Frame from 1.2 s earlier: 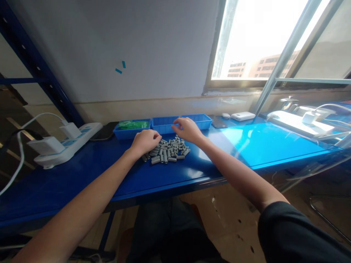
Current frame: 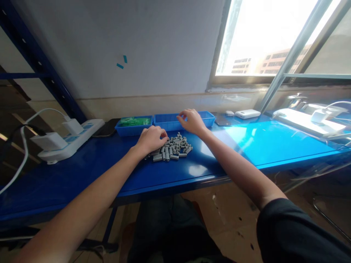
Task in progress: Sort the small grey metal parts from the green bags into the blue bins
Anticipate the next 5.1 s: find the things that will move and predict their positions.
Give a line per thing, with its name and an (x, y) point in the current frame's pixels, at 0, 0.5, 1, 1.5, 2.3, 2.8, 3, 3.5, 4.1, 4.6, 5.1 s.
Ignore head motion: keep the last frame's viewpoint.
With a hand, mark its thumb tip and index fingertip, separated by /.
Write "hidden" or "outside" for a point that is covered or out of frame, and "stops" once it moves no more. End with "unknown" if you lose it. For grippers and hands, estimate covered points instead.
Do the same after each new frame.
small grey metal part: hidden (162, 127) (181, 104) hidden hidden hidden hidden hidden hidden hidden hidden
small grey metal part: hidden hidden hidden hidden (162, 129) (189, 101) hidden hidden hidden hidden hidden
left hand: (168, 139)/(165, 140) (165, 123)/(163, 128) (165, 130)/(164, 129) (156, 139)/(154, 140) (164, 130)/(162, 125) (169, 135)/(169, 132) (172, 144)/(172, 145) (163, 134)/(163, 134) (166, 139)/(168, 138) (171, 144)/(170, 143) (169, 145)/(166, 146)
right hand: (179, 118)/(179, 118) (162, 130)/(163, 125) (182, 108)/(182, 105) (162, 136)/(158, 134) (183, 117)/(182, 110) (188, 108)/(187, 106) (187, 117)/(189, 114) (172, 143)/(173, 143) (172, 145)/(171, 147) (198, 112)/(199, 113) (172, 129)/(172, 130)

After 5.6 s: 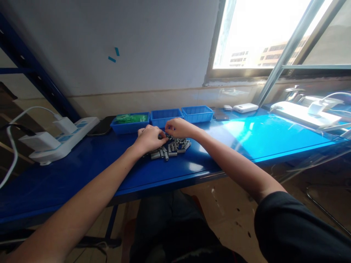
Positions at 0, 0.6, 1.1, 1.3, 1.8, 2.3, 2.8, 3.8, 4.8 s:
small grey metal part: hidden (161, 123) (189, 95) hidden hidden hidden hidden hidden hidden
small grey metal part: hidden hidden hidden hidden (164, 132) (166, 115) hidden hidden hidden
left hand: (167, 140)/(164, 140) (162, 124)/(158, 116) (166, 133)/(162, 133) (165, 138)/(162, 140) (164, 135)/(162, 136) (165, 124)/(165, 128) (168, 135)/(167, 135) (163, 125)/(163, 127) (160, 120)/(158, 123)
right hand: (167, 131)/(166, 132) (163, 126)/(162, 121) (187, 101)/(186, 99) (182, 112)/(183, 110) (166, 129)/(164, 131) (170, 115)/(168, 113) (171, 118)/(170, 116) (166, 124)/(163, 118) (161, 126)/(161, 123)

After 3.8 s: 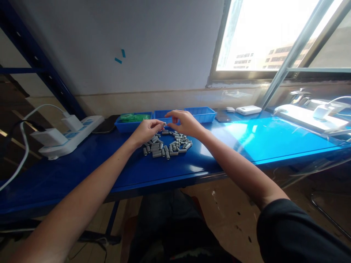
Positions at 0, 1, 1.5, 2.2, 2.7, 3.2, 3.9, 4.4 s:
small grey metal part: hidden (160, 120) (162, 123) (172, 111) hidden hidden hidden hidden
small grey metal part: hidden hidden hidden hidden hidden hidden (163, 121) (185, 93)
left hand: (165, 125)/(165, 127) (162, 120)/(160, 123) (164, 120)/(161, 130) (166, 120)/(168, 127) (173, 135)/(172, 135) (165, 120)/(163, 117) (165, 123)/(164, 123) (171, 128)/(171, 125)
right hand: (168, 124)/(166, 118) (163, 126)/(164, 123) (163, 126)/(162, 124) (173, 113)/(172, 111) (178, 114)/(178, 113) (168, 117)/(166, 115) (167, 123)/(167, 119) (184, 101)/(183, 99)

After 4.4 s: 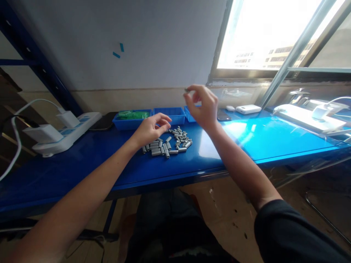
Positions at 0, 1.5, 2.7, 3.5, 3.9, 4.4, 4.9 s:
grey metal spacer: hidden hidden hidden (152, 126) (157, 121) (189, 69) hidden
left hand: (172, 126)/(171, 123) (177, 143)/(178, 145) (158, 132)/(158, 129) (152, 128)/(150, 124) (157, 119)/(155, 113) (150, 135)/(148, 131) (140, 135)/(145, 132)
right hand: (186, 98)/(184, 96) (192, 109)/(195, 105) (188, 100)/(185, 97) (163, 129)/(161, 122) (157, 125)/(158, 122) (188, 79)/(183, 79) (170, 118)/(164, 120)

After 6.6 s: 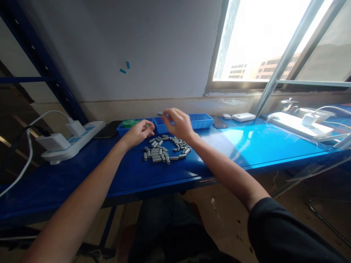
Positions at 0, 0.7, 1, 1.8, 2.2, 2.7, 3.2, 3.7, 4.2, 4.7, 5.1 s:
grey metal spacer: hidden hidden hidden hidden hidden (156, 131) (169, 107) hidden hidden hidden hidden
grey metal spacer: hidden hidden hidden hidden hidden hidden hidden (157, 138) (170, 105) hidden hidden
left hand: (156, 130)/(153, 128) (155, 125)/(154, 130) (155, 141)/(150, 138) (157, 129)/(155, 127) (153, 142)/(152, 142) (156, 132)/(158, 130) (156, 127)/(159, 125) (159, 136)/(156, 136) (158, 139)/(153, 138) (153, 144)/(150, 144) (155, 143)/(154, 136)
right hand: (164, 116)/(163, 115) (156, 125)/(156, 123) (173, 117)/(174, 110) (163, 120)/(160, 118) (171, 123)/(174, 118) (168, 128)/(172, 124) (168, 110)/(168, 110) (159, 133)/(158, 127) (172, 111)/(169, 111) (155, 135)/(156, 131) (156, 140)/(155, 137)

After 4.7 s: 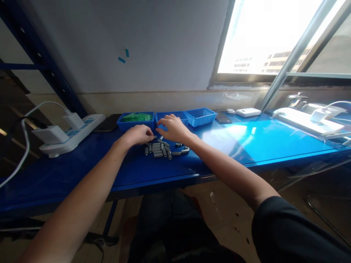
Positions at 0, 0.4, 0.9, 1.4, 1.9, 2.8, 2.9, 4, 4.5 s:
grey metal spacer: hidden (154, 132) (180, 87) hidden hidden hidden hidden hidden hidden
left hand: (155, 138)/(152, 138) (156, 137)/(156, 131) (160, 124)/(158, 119) (168, 127)/(168, 130) (171, 127)/(175, 128) (171, 133)/(175, 134) (171, 134)/(175, 134) (169, 134)/(173, 133) (169, 133)/(169, 133)
right hand: (157, 129)/(158, 125) (158, 134)/(157, 131) (177, 96)/(176, 95) (181, 122)/(184, 120) (179, 119)/(182, 121) (182, 133)/(179, 135) (182, 127)/(179, 129) (178, 120)/(176, 122) (169, 130)/(169, 128)

